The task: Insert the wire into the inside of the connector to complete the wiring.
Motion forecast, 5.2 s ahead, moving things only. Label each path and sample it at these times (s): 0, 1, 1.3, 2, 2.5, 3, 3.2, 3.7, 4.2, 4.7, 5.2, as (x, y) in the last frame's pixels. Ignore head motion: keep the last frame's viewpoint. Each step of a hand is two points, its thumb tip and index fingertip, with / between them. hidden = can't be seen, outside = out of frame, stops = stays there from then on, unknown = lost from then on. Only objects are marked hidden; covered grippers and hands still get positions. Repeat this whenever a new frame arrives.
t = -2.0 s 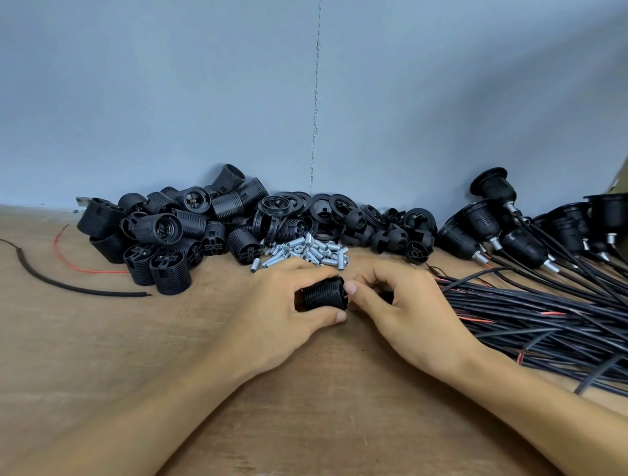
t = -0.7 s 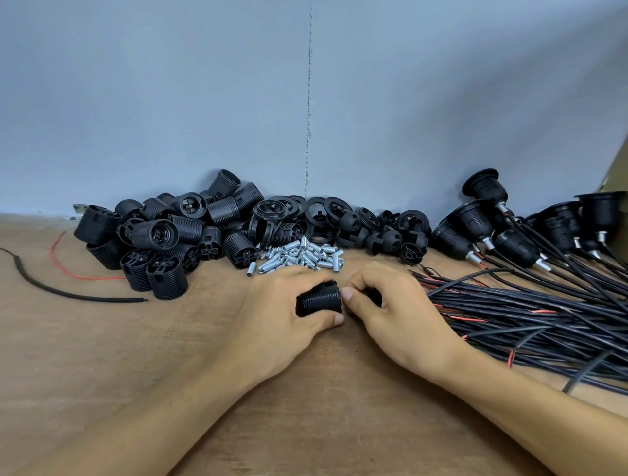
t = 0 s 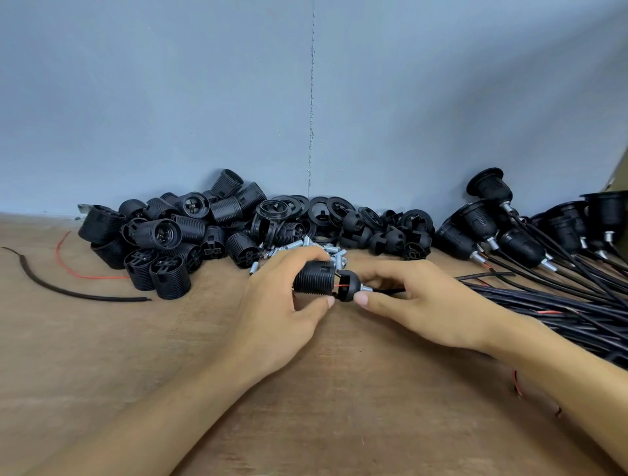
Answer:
black threaded lamp socket body: (314, 279) (320, 294) (316, 288) (324, 286) (329, 290) (329, 294) (326, 289) (330, 293) (330, 290) stops
black socket cap with metal stem and cable: (348, 286) (337, 295) (335, 290) (352, 276) (357, 284) (354, 287) (350, 283) (354, 291) (353, 287) (353, 286) (350, 281)
black plastic shade ring: hidden hidden hidden hidden hidden (339, 207) (339, 207) (339, 207) (337, 200) (334, 169) (307, 260)
left hand: (328, 299)/(328, 257) (348, 320)/(338, 287) (343, 311)/(335, 275) (353, 303)/(342, 283) (359, 307)/(340, 291) (358, 310)/(337, 289) (345, 306)/(337, 277) (354, 301)/(347, 271) (346, 301)/(330, 270) (342, 287)/(324, 258) (303, 252)/(305, 253)
right hand: (357, 297)/(341, 288) (338, 304)/(346, 305) (337, 299)/(336, 297) (360, 274)/(345, 268) (361, 282)/(355, 291) (353, 290)/(351, 288) (351, 293)/(344, 274) (339, 257)/(332, 259) (334, 204)/(343, 207) (353, 170)/(346, 190) (349, 291)/(342, 266)

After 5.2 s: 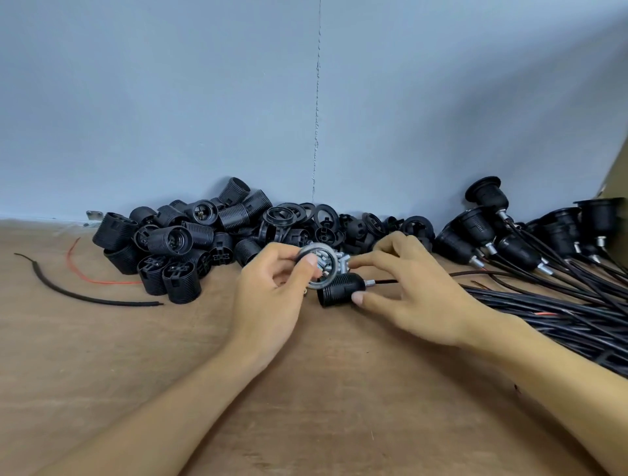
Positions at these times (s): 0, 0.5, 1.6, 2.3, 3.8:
black threaded lamp socket body: (336, 290) (338, 271) (336, 269) (344, 269) (358, 258)
black socket cap with metal stem and cable: (356, 286) (361, 273) (357, 277) (364, 281) (383, 266)
black plastic shade ring: (317, 265) (323, 263) (318, 259) (328, 262) (343, 253)
left hand: (311, 258)/(313, 258) (318, 262)/(316, 279) (318, 260)/(315, 278) (324, 269)/(322, 282) (312, 247)/(346, 247)
right hand: (355, 295)/(348, 271) (358, 284)/(352, 255) (352, 289)/(353, 264) (348, 288)/(356, 275) (375, 258)/(379, 283)

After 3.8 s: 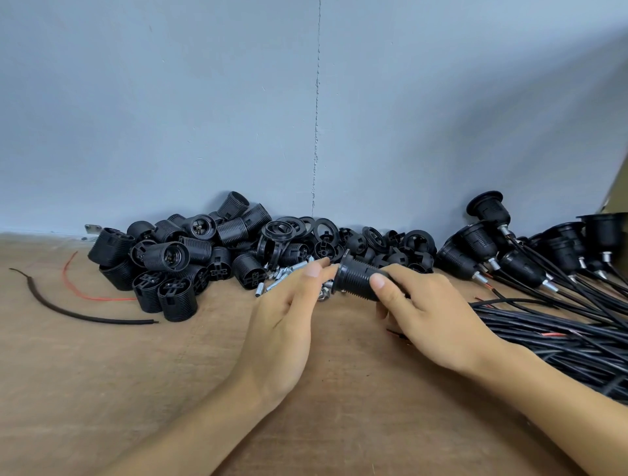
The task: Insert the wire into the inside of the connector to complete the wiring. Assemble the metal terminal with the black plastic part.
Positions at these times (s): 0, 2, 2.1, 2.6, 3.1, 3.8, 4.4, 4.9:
black threaded lamp socket body: (357, 278) (376, 216) (405, 200) (517, 213) stops
black socket cap with metal stem and cable: (383, 285) hidden hidden hidden (524, 224) stops
black plastic shade ring: (341, 272) (358, 214) (387, 198) (514, 205) stops
left hand: (309, 267)/(345, 265) (332, 283)/(349, 306) (335, 283)/(354, 309) (340, 285)/(355, 313) (353, 317)/(360, 326) (301, 321)/(312, 309) (294, 314)/(303, 308) (295, 311)/(304, 307)
right hand: (374, 276)/(379, 302) (385, 230)/(396, 207) (421, 210)/(436, 186) (526, 223)/(555, 213) (402, 234)/(397, 220) (320, 261)/(320, 254) (329, 254)/(326, 251) (283, 233)/(278, 228)

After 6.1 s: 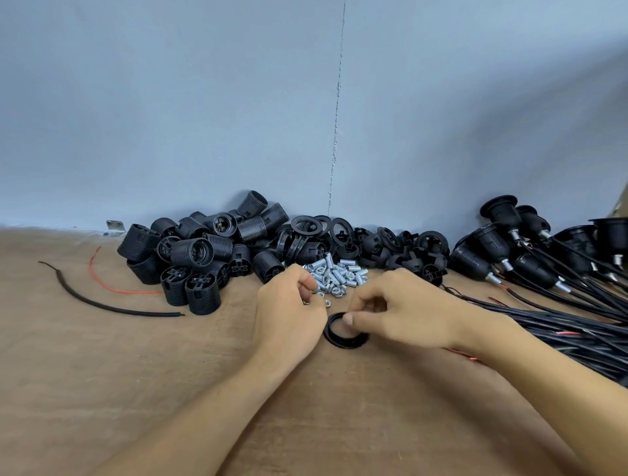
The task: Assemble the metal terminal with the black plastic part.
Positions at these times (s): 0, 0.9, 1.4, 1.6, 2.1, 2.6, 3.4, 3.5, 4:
silver threaded metal tube: hidden (364, 284) (338, 285) (339, 283) (340, 280) (340, 279) (349, 285) stops
small silver nut: (327, 303) (329, 290) (330, 283) (333, 282) (336, 280) (336, 279) (342, 284) stops
left hand: (312, 297)/(320, 289) (325, 296)/(332, 304) (324, 276)/(327, 269) (326, 278)/(331, 269) (333, 284)/(340, 269) (333, 283)/(337, 272) (335, 287)/(339, 276) stops
right hand: (345, 310)/(358, 320) (367, 283)/(363, 274) (346, 285)/(342, 282) (346, 284)/(342, 280) (352, 276)/(346, 275) (348, 276)/(345, 278) (357, 258)/(356, 298) (349, 267)/(351, 292) (352, 261)/(352, 298)

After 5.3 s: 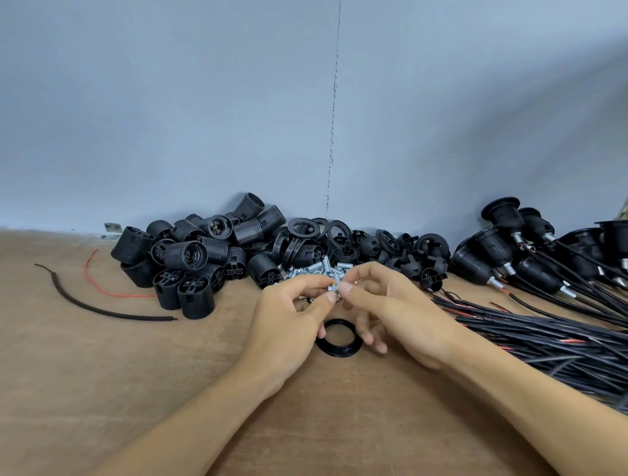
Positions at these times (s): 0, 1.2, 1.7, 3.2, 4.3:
silver threaded metal tube: (336, 287) (339, 287) (336, 283) (341, 300) (339, 293)
small silver nut: (332, 288) (331, 288) hidden (346, 298) (345, 291)
black plastic dome cap: hidden hidden (419, 264) (359, 292) (357, 287)
left hand: (332, 294)/(337, 281) (333, 294)/(336, 282) (339, 290)/(337, 282) (346, 304)/(352, 299) (343, 297)/(349, 293)
right hand: (341, 275)/(344, 296) (354, 261)/(351, 309) (409, 263)/(408, 241) (360, 277)/(349, 289) (362, 300)/(343, 273)

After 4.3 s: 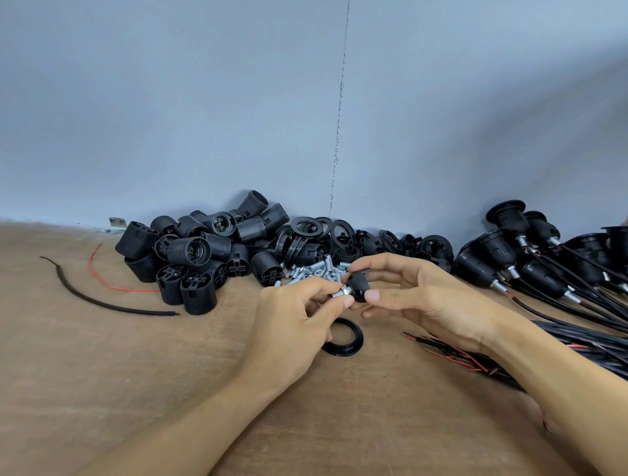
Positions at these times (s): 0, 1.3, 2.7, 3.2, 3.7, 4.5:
right hand: (364, 299)/(346, 272) (360, 264)/(364, 296) (362, 303)/(348, 277) (365, 301)/(352, 281) (357, 259)/(374, 315) (357, 264)/(368, 304)

